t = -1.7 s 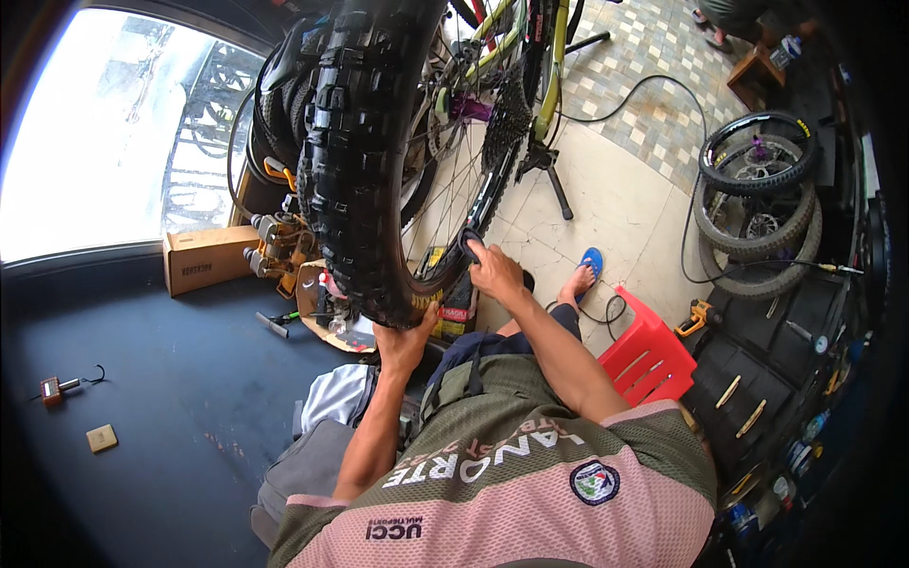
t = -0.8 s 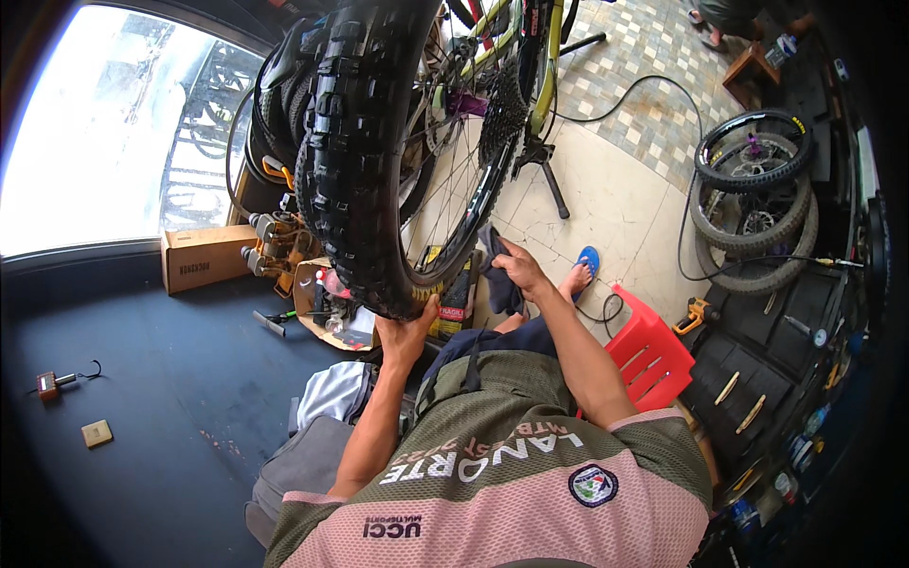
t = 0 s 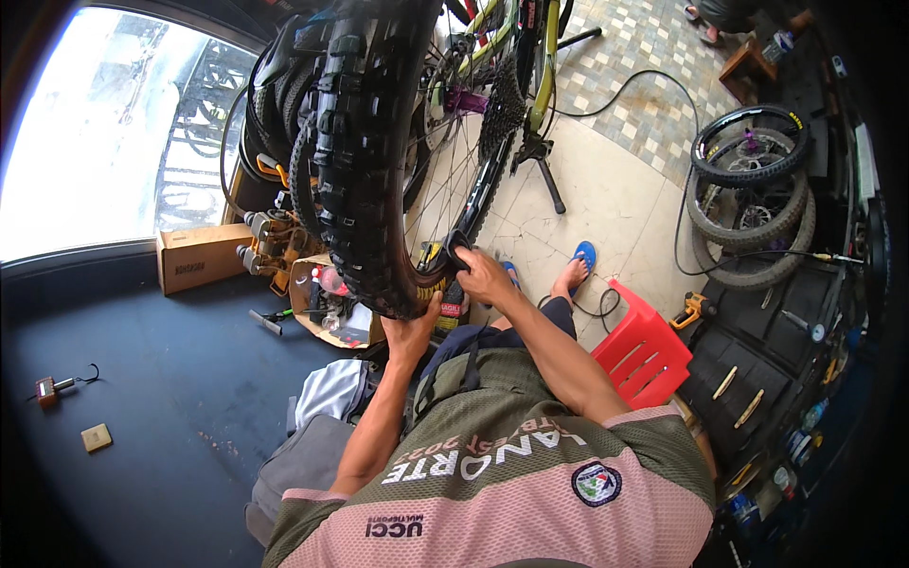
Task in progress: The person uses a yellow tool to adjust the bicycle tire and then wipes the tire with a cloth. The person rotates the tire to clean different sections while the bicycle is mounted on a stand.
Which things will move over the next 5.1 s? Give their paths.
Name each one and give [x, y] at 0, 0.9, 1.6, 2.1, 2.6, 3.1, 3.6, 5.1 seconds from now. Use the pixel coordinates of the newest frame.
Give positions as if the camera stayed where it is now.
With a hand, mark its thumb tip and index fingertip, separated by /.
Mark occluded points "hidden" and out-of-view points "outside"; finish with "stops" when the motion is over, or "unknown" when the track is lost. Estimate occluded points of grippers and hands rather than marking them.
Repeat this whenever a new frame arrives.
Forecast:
right hand: [464, 271]/[455, 249] [465, 271]/[459, 245] [465, 264]/[460, 239] [469, 256]/[467, 231] [460, 258]/[456, 236] [459, 262]/[453, 239] [460, 276]/[448, 254] [455, 283]/[439, 264]

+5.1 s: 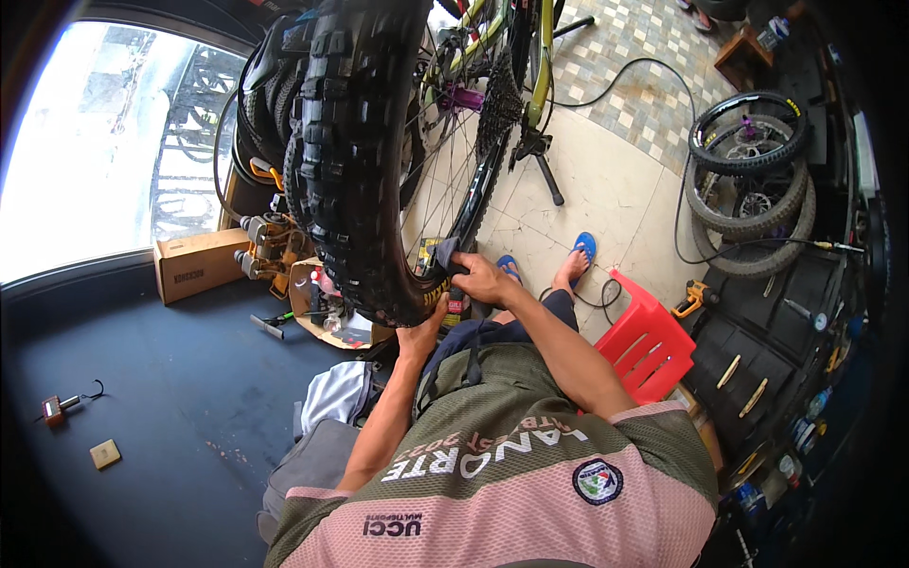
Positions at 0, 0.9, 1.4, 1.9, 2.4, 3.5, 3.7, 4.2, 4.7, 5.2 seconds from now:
bicycle rear wheel with knobby black tire: [389, 153] [377, 158] [383, 156] [381, 150] [386, 147] [385, 129] [393, 125] [392, 118] stops
dark gray cloth: [449, 257] [444, 268] [490, 246] [466, 238] [473, 232] [439, 242] [430, 222] [430, 201] [442, 219] [445, 244]
left hand: [445, 301]/[433, 289] [442, 300]/[432, 285] [443, 330]/[414, 301] [430, 300]/[405, 281] [430, 300]/[407, 283] [421, 296]/[395, 276] [427, 299]/[396, 272] [430, 299]/[407, 281] [429, 303]/[406, 279] [409, 299]/[326, 263]
right hand: [455, 281]/[438, 263] [450, 294]/[433, 278] [491, 236]/[483, 226] [467, 204]/[455, 214] [471, 203]/[470, 212] [433, 273]/[428, 259] [436, 230]/[438, 220] [426, 235]/[432, 225] [429, 250]/[431, 245] [434, 276]/[428, 257]

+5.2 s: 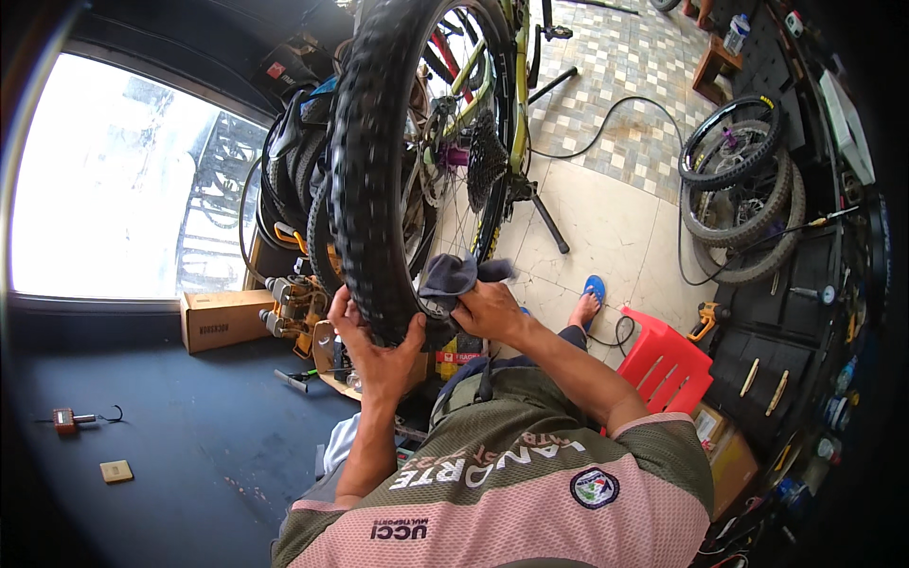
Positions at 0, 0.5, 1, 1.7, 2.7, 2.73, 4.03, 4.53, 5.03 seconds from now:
dark gray cloth: [454, 280] [457, 297] [453, 282] [466, 310] [467, 290] [464, 286] [440, 244] [482, 231] [455, 285]
left hand: [423, 321]/[352, 290] [431, 329]/[390, 304] [438, 333]/[400, 307] [428, 322]/[360, 304] [433, 330]/[373, 307] [433, 329]/[372, 308] [441, 334]/[394, 307] [441, 336]/[378, 319] [449, 334]/[381, 314]
right hand: [446, 308]/[440, 291] [458, 331]/[459, 322] [451, 317]/[453, 314] [464, 333]/[461, 320] [460, 318]/[440, 295] [458, 311]/[440, 289] [441, 282]/[437, 264] [458, 275]/[465, 273] [462, 312]/[461, 301]

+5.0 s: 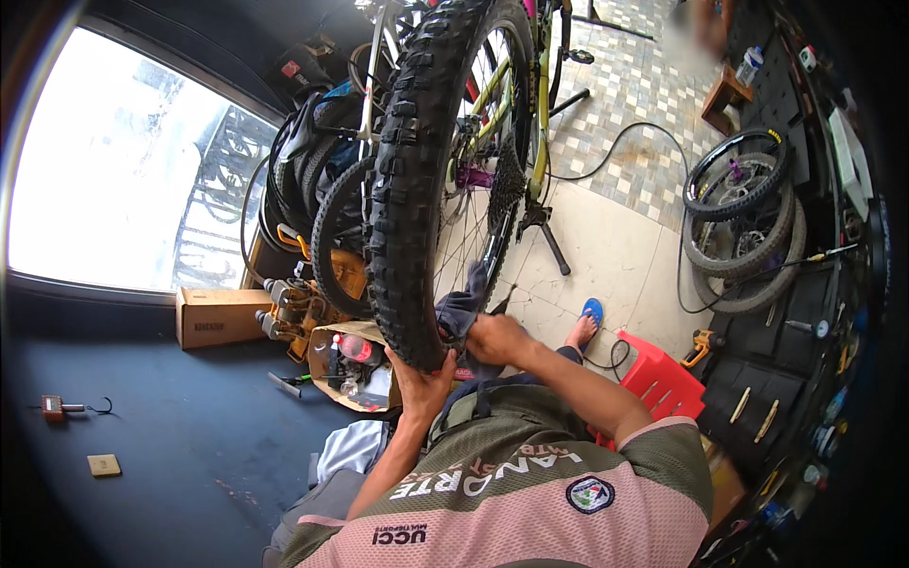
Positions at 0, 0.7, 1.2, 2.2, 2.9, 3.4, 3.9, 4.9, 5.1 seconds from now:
bicycle rear wheel with knobby black tire: [433, 182] [444, 185] [449, 177] [441, 179] [451, 173] [577, 193] [554, 200] [603, 204] [587, 207]
dark gray cloth: [462, 305] [561, 236] [552, 224] [541, 90] [561, 159] [500, 250] [449, 321] [454, 352] [435, 307]
left hand: [456, 355]/[389, 332] [450, 354]/[392, 331] [447, 348]/[403, 327] [447, 363]/[423, 350] [448, 351]/[378, 305] [445, 330]/[452, 338] [441, 301]/[446, 304] [454, 347]/[473, 333] [433, 294]/[442, 282]
right hand: [467, 332]/[466, 322] [547, 237]/[546, 223] [564, 244]/[563, 237] [541, 66]/[553, 68] [563, 146]/[561, 146] [548, 318]/[550, 302] [458, 387]/[473, 342] [485, 350]/[498, 327] [466, 370]/[477, 341]

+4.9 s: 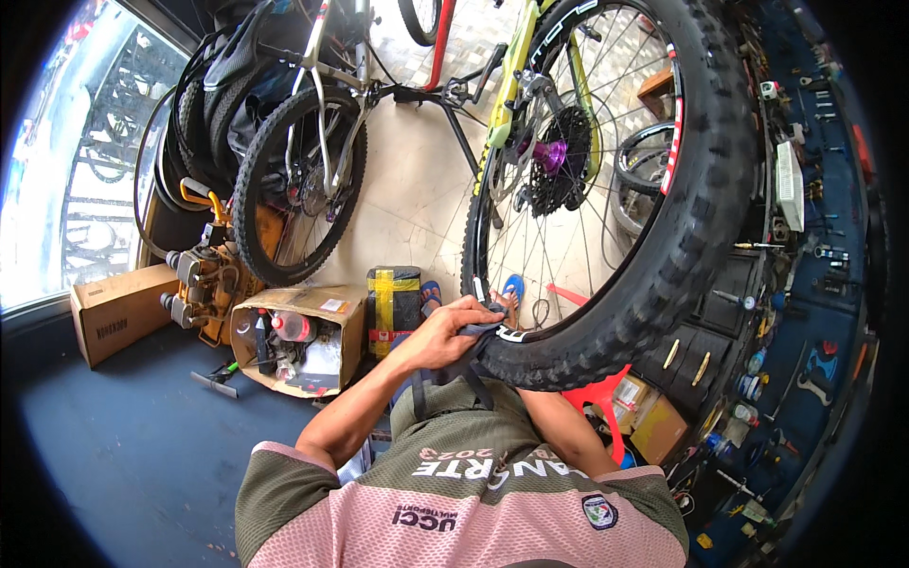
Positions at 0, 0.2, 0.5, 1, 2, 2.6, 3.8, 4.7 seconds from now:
bicycle rear wheel with knobby black tire: [611, 185] [607, 188] [596, 191] [603, 196] [613, 210] [614, 216] [618, 208] [607, 205]
dark gray cloth: [476, 338] [436, 285] [455, 263] [440, 311] [454, 265] [452, 277] [457, 264] [438, 258]
left hand: [474, 333]/[496, 315] [433, 269]/[442, 254] [453, 263]/[453, 251] [457, 298]/[460, 295] [474, 251]/[469, 245] [471, 266]/[468, 259] [474, 257]/[473, 250] [444, 253]/[431, 241]
right hand: [479, 325]/[488, 298] [472, 350]/[475, 317] [480, 360]/[484, 326] [480, 356]/[479, 330] [488, 353]/[496, 324] [498, 344]/[500, 321] [498, 357]/[513, 312] [490, 399]/[510, 336]

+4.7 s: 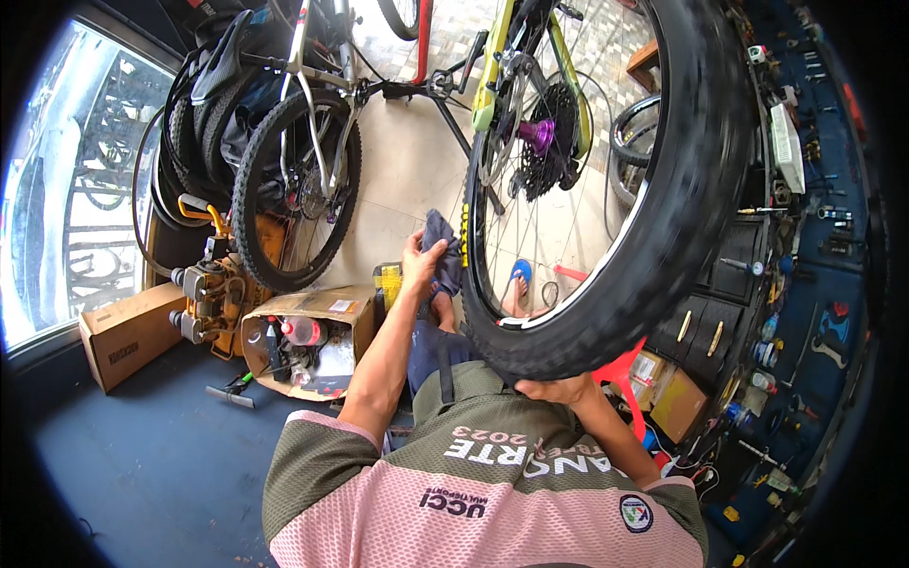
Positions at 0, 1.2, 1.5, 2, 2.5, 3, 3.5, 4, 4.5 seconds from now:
bicycle rear wheel with knobby black tire: [604, 177] [592, 165] [584, 160] [588, 155] [594, 164] [583, 153] [586, 156] [590, 162] [590, 172]
dark gray cloth: [442, 248] [473, 284] [424, 251] [422, 186] [478, 206] [479, 265] [410, 236] [439, 196] [465, 223]
left hand: [447, 243]/[433, 232] [475, 276]/[476, 274] [421, 242]/[417, 238] [422, 186]/[416, 177] [469, 223]/[480, 207] [470, 287]/[487, 270] [404, 225]/[407, 221] [443, 194]/[434, 186] [466, 244]/[479, 224]
right hand: [504, 384]/[519, 318] [490, 309]/[491, 286] [486, 350]/[498, 313] [485, 353]/[513, 308] [482, 347]/[501, 308] [467, 320]/[484, 280] [527, 378]/[558, 293] [483, 373]/[505, 326] [485, 345]/[500, 315]

